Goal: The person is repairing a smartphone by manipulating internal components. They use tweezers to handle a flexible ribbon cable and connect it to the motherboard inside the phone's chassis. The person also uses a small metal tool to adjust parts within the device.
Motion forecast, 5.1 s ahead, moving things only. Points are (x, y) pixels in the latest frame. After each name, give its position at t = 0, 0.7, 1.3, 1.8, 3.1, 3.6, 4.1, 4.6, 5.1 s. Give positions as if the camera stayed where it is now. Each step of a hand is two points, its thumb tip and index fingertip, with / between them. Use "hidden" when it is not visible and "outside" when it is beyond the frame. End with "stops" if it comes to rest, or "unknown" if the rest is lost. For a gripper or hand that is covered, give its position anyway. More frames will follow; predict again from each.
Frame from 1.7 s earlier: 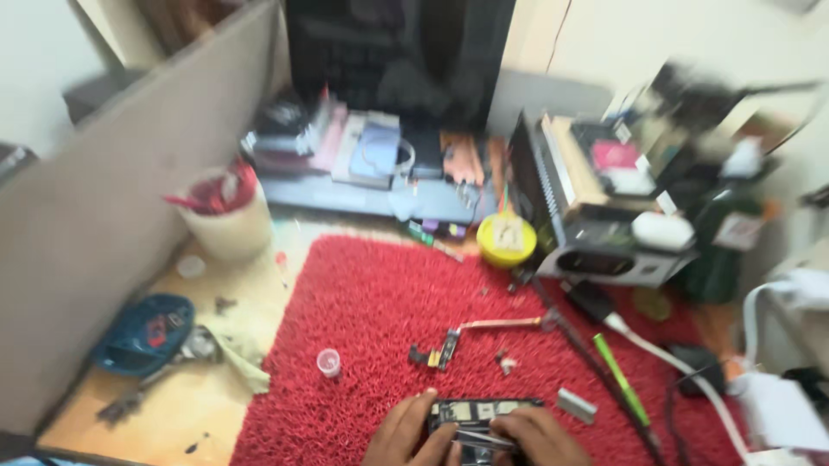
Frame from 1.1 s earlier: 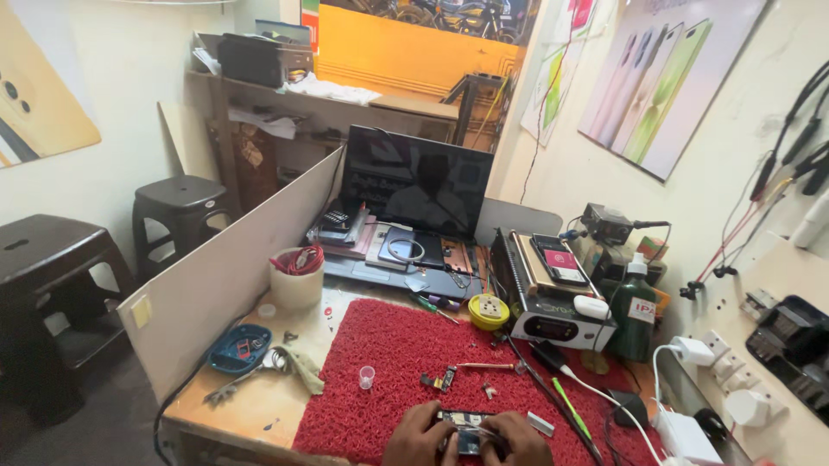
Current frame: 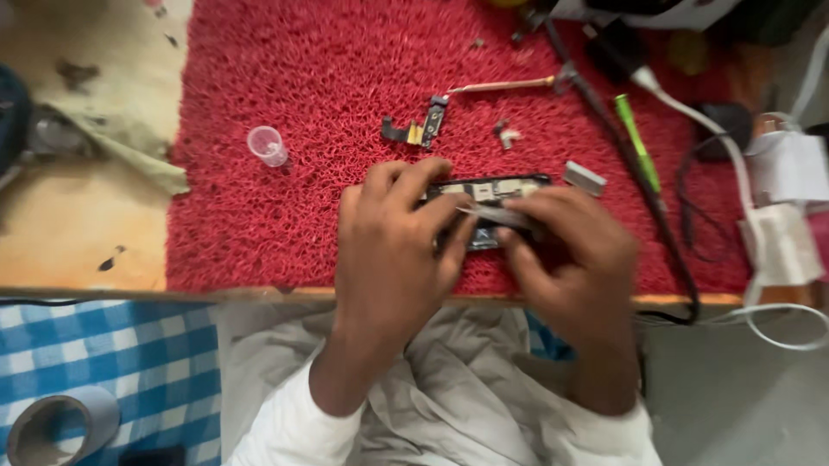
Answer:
opened black smartphone chassis: (484, 214) (477, 205) (483, 202) (480, 202) (479, 201) (476, 199) (474, 197) (470, 203) (474, 204)
metal tweezers: (503, 217) (555, 206) (536, 193) (522, 204) (530, 200) (523, 199) (520, 202) (504, 217) (525, 196)
left hand: (469, 222)/(464, 198) (466, 217)/(460, 194) (455, 211)/(455, 187) (449, 212)/(449, 189) (444, 202)/(442, 185) (438, 202)/(438, 186) (435, 199)/(433, 178) (451, 205)/(439, 171) (454, 209)/(443, 180)
right hand: (512, 235)/(519, 208) (543, 221)/(547, 202) (522, 208)/(530, 203) (505, 203)/(507, 193) (509, 203)/(509, 194) (503, 203)/(504, 191) (500, 203)/(498, 191) (509, 211)/(497, 192) (513, 199)/(512, 187)

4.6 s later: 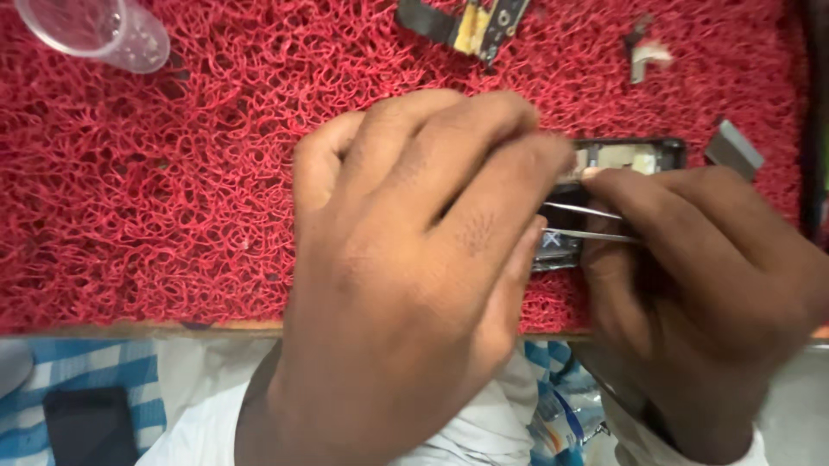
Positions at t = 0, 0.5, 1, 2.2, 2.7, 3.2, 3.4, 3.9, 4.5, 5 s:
opened black smartphone chassis: (570, 203) (580, 210) (597, 204) (648, 292) (643, 332) (651, 328) (654, 323) (659, 323) (593, 251) (569, 256)
metal tweezers: (606, 227) (668, 207) (655, 204) (726, 310) (683, 281) (688, 265) (693, 263) (728, 268) (706, 189) (651, 202)
left hand: (546, 219)/(553, 149) (551, 232)/(554, 170) (548, 228)/(553, 146) (572, 289)/(621, 228) unknown
right hand: (615, 215)/(613, 182) (639, 202)/(650, 184) (624, 200)/(641, 178) (705, 316)/(752, 291) (668, 292)/(706, 266) (672, 279)/(715, 246) (676, 281)/(711, 244) (699, 272)/(757, 244) (656, 199)/(699, 176) (610, 213)/(648, 168)

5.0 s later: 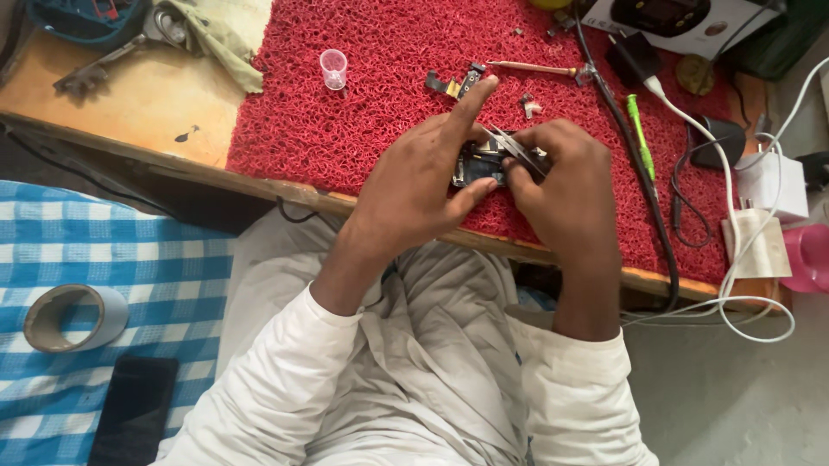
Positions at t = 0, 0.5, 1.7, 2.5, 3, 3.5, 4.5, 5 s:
opened black smartphone chassis: (497, 162) (508, 157) (490, 163) (495, 157) (490, 154) (499, 153) (508, 147) (530, 162)
metal tweezers: (521, 151) (517, 180) (508, 120) (567, 144) (510, 159) (526, 147) (543, 145) (565, 161)
left hand: (489, 187)/(486, 71) (494, 186)/(493, 96) (478, 184)/(463, 69) (474, 179)/(464, 71) (482, 175)/(475, 79) (472, 145)/(472, 95) (492, 137)/(496, 104) (514, 153)/(512, 117)
right hand: (511, 159)/(515, 140) (505, 185)/(509, 151) (490, 135)/(490, 125) (544, 153)/(550, 133) (497, 167)/(502, 155) (513, 153)/(521, 144) (532, 141)/(544, 129) (553, 152)/(562, 137)

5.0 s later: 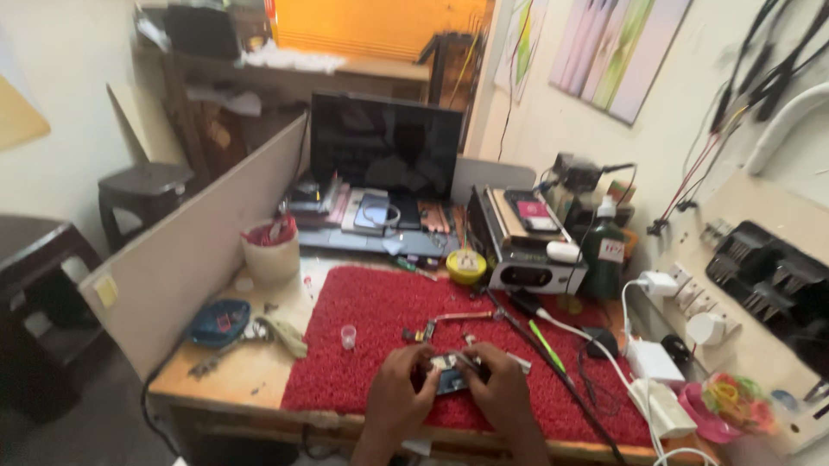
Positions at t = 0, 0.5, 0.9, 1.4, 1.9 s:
opened black smartphone chassis: (449, 373) (440, 369) (432, 351) (435, 356) (447, 371)
metal tweezers: (471, 366) (463, 365) (454, 362) (451, 369) (515, 343)
left hand: (436, 371)/(429, 351) (426, 378)/(415, 345) (418, 364)/(414, 350) (424, 374)/(419, 366) (431, 380)/(429, 371)
right hand: (461, 363)/(464, 353) (454, 370)/(455, 352) (445, 368)/(448, 351) (444, 374)/(447, 360) (504, 343)/(507, 331)

